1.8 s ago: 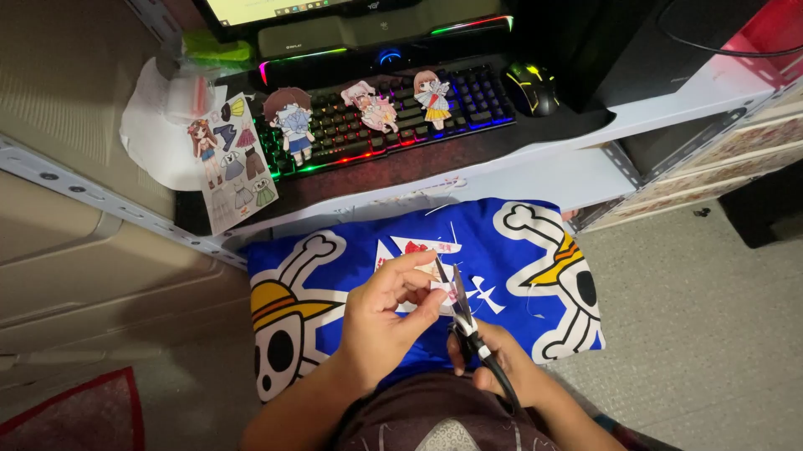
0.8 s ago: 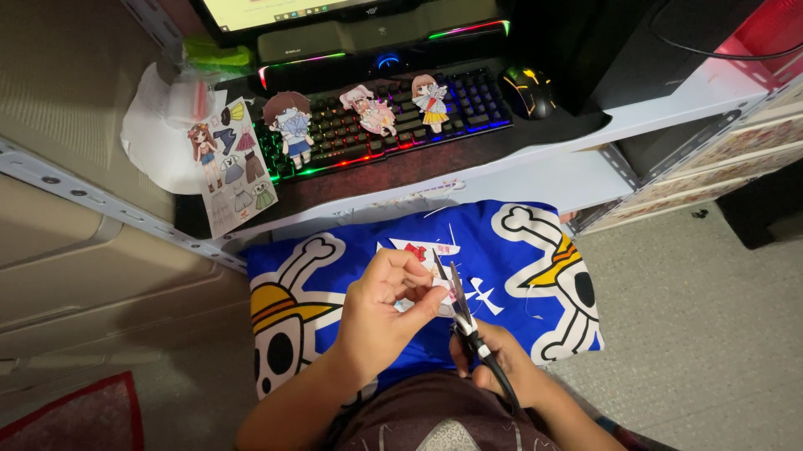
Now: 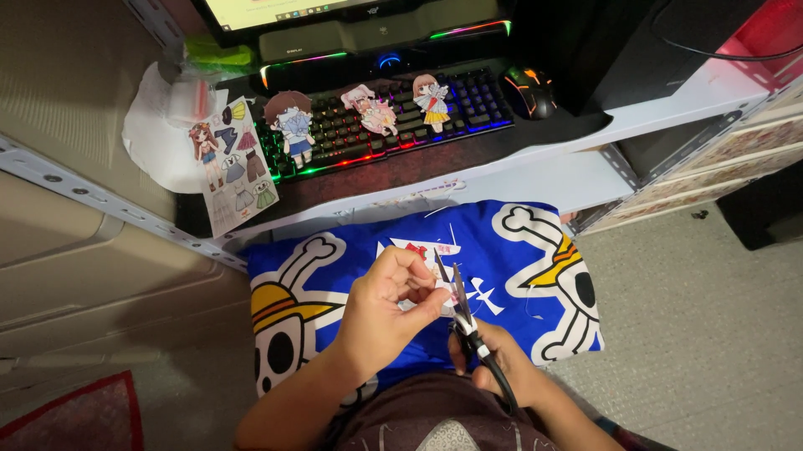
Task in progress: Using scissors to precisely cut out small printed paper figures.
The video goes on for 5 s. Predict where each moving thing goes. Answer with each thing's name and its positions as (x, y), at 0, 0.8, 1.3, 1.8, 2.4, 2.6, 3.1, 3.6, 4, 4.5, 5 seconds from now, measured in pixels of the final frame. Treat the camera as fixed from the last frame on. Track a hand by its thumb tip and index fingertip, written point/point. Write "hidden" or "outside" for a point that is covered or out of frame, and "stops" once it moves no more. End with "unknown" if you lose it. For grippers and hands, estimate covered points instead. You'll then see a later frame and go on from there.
small pink and white paper cutout: (447, 293) (448, 297) (459, 299) (461, 305) (460, 306) (459, 306) (458, 305) (450, 301) stops
left hand: (449, 296)/(426, 282) (449, 297)/(445, 282) (452, 310)/(445, 306) (461, 315)/(445, 320) (462, 315)/(442, 321) (461, 314)/(441, 309) (460, 307)/(447, 302) (447, 297)/(444, 289) stops
right hand: (481, 376)/(457, 361) (483, 375)/(451, 356) (494, 370)/(451, 366) (488, 367)/(449, 368) (475, 372)/(437, 354) (473, 370)/(438, 351) (470, 368)/(441, 346) (471, 372)/(440, 350) (473, 373)/(443, 352) (476, 372)/(443, 359) (478, 369)/(441, 360)

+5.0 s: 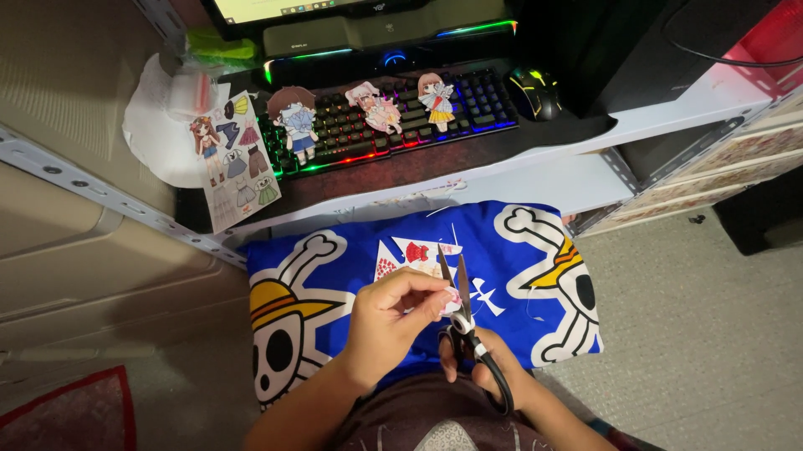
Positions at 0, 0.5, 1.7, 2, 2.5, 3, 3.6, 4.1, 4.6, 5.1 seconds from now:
small pink and white paper cutout: (450, 301) (448, 301) (441, 299) (439, 292) (439, 286) (441, 288) (441, 290) stops
left hand: (449, 300)/(448, 290) (448, 301)/(445, 289) (440, 294)/(437, 284) (447, 302)/(440, 273) (443, 296)/(432, 273) (445, 301)/(437, 281) (441, 294)/(442, 278) stops
right hand: (483, 370)/(443, 360) (483, 373)/(452, 371) (476, 378)/(454, 374) (472, 374)/(451, 369) (473, 372)/(453, 368) (475, 374)/(443, 357) (476, 374)/(450, 369) (480, 376)/(451, 372) (481, 376)/(453, 375) (481, 376)/(453, 379)

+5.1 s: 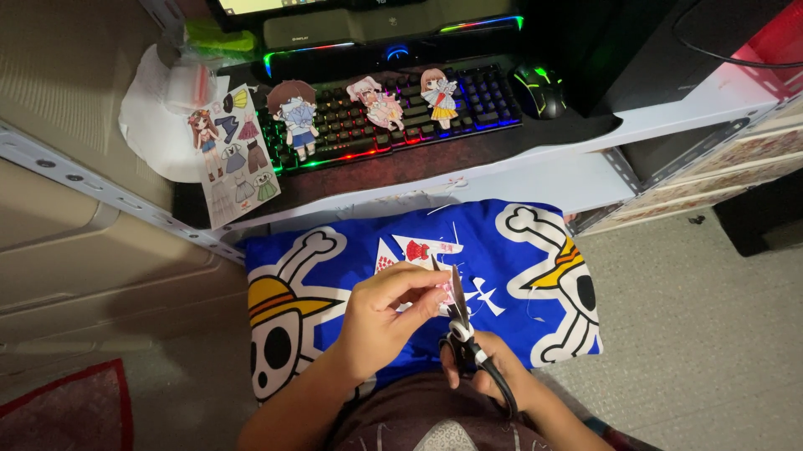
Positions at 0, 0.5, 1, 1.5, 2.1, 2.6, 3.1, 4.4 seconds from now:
left hand: (443, 296)/(449, 277) (443, 297)/(450, 278) (443, 298)/(450, 278) (441, 296)/(431, 282) (442, 291)/(429, 279) (444, 291)/(429, 280) (445, 295)/(441, 288) (447, 299)/(444, 276)
right hand: (483, 378)/(454, 379) (484, 379)/(450, 376) (483, 378)/(449, 376) (480, 376)/(456, 377) (478, 373)/(456, 375) (477, 375)/(459, 378) (477, 375)/(451, 367) (478, 368)/(444, 357)

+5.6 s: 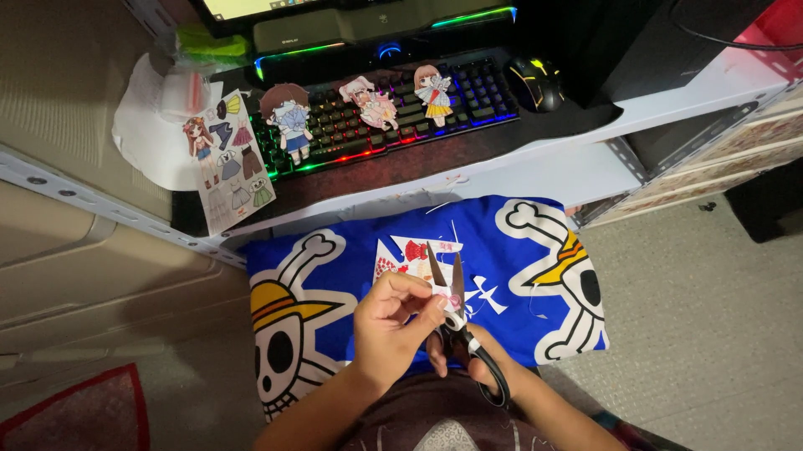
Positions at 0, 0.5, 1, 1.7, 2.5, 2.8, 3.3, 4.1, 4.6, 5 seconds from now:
black-handled scissors: (454, 323) (454, 322) (455, 323) (467, 323) (504, 268) (506, 262) (450, 303) (448, 326) stops
small pink and white paper cutout: (447, 298) (446, 297) (447, 299) (439, 317) (429, 301) (432, 302) (415, 280) (427, 293) stops
left hand: (442, 304)/(429, 297) (445, 306)/(434, 289) (447, 306)/(435, 290) (433, 309)/(439, 293) (427, 311)/(423, 289) (433, 312)/(430, 296) (404, 286)/(394, 263) (424, 294)/(407, 252) stops
right hand: (479, 365)/(436, 362) (475, 366)/(439, 363) (473, 366)/(440, 362) (475, 369)/(445, 356) (442, 309)/(451, 297) (442, 303)/(451, 293) (445, 355)/(425, 331) (456, 378)/(435, 354) (460, 384)/(436, 355) (460, 384)/(437, 355)

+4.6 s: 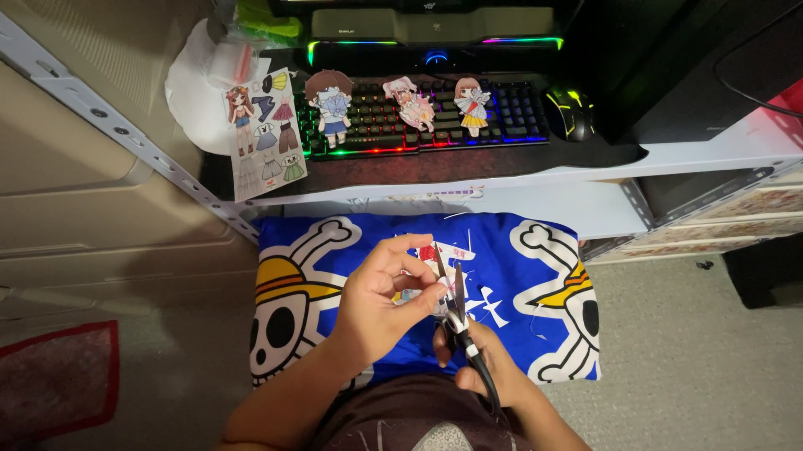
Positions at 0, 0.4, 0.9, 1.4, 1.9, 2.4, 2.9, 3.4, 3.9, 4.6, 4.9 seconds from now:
black-handled scissors: (458, 323) (458, 324) (457, 325) (457, 323) (462, 323) (461, 325) (462, 323) (459, 324) (458, 323) (513, 277) (517, 271)
left hand: (442, 290)/(431, 242) (442, 290)/(430, 244) (442, 291)/(430, 245) (442, 289)/(433, 249) (442, 293)/(440, 281) (442, 290)/(448, 277) (446, 290)/(434, 280) (442, 291)/(425, 281) (441, 290)/(422, 281) (440, 293)/(433, 281) (443, 298)/(435, 293)
right hand: (465, 377)/(439, 350) (465, 377)/(440, 350) (466, 372)/(447, 358) (474, 375)/(440, 351) (480, 375)/(442, 354) (483, 373)/(446, 355) (483, 373)/(451, 358) (480, 372)/(457, 368) (478, 367)/(458, 369) (454, 314)/(458, 298) (451, 304)/(457, 290)

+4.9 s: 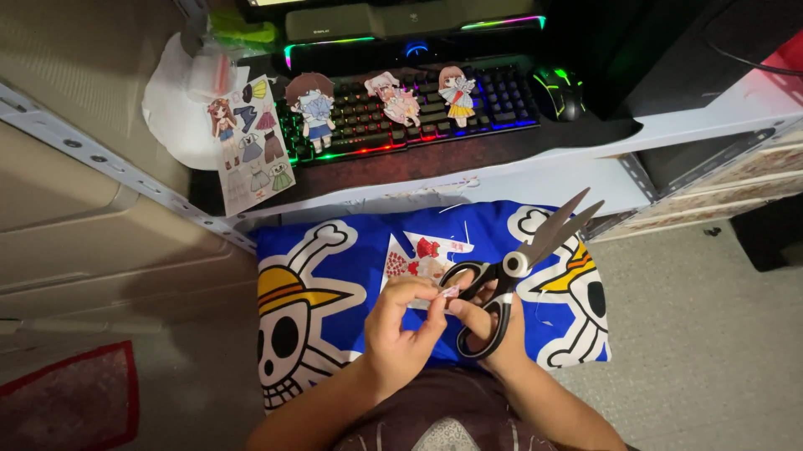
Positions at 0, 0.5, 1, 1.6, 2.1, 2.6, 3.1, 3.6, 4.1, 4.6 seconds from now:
black-handled scissors: (514, 264) (516, 259) (523, 263) (521, 267) (520, 264) (513, 259) (518, 259) (487, 282) (448, 321) (447, 321)
small pink and white paper cutout: (449, 293) (456, 293) (446, 293) (446, 300) (446, 306) (444, 308) (444, 303) (424, 284) (433, 288) (434, 288)
left hand: (441, 299)/(432, 295) (448, 306)/(445, 301) (442, 301)/(434, 290) (442, 308)/(434, 292) (443, 313)/(435, 294) (442, 311)/(437, 288) (441, 309)/(438, 293) (427, 290)/(420, 294) (439, 295)/(426, 304) (439, 295)/(427, 305)
right hand: (451, 303)/(456, 288) (454, 297)/(463, 282) (457, 298)/(467, 283) (454, 304)/(464, 290) (455, 311)/(462, 296) (457, 314)/(462, 299) (456, 307)/(461, 291) (464, 333)/(447, 307) (452, 374)/(426, 343) (456, 371)/(425, 348)

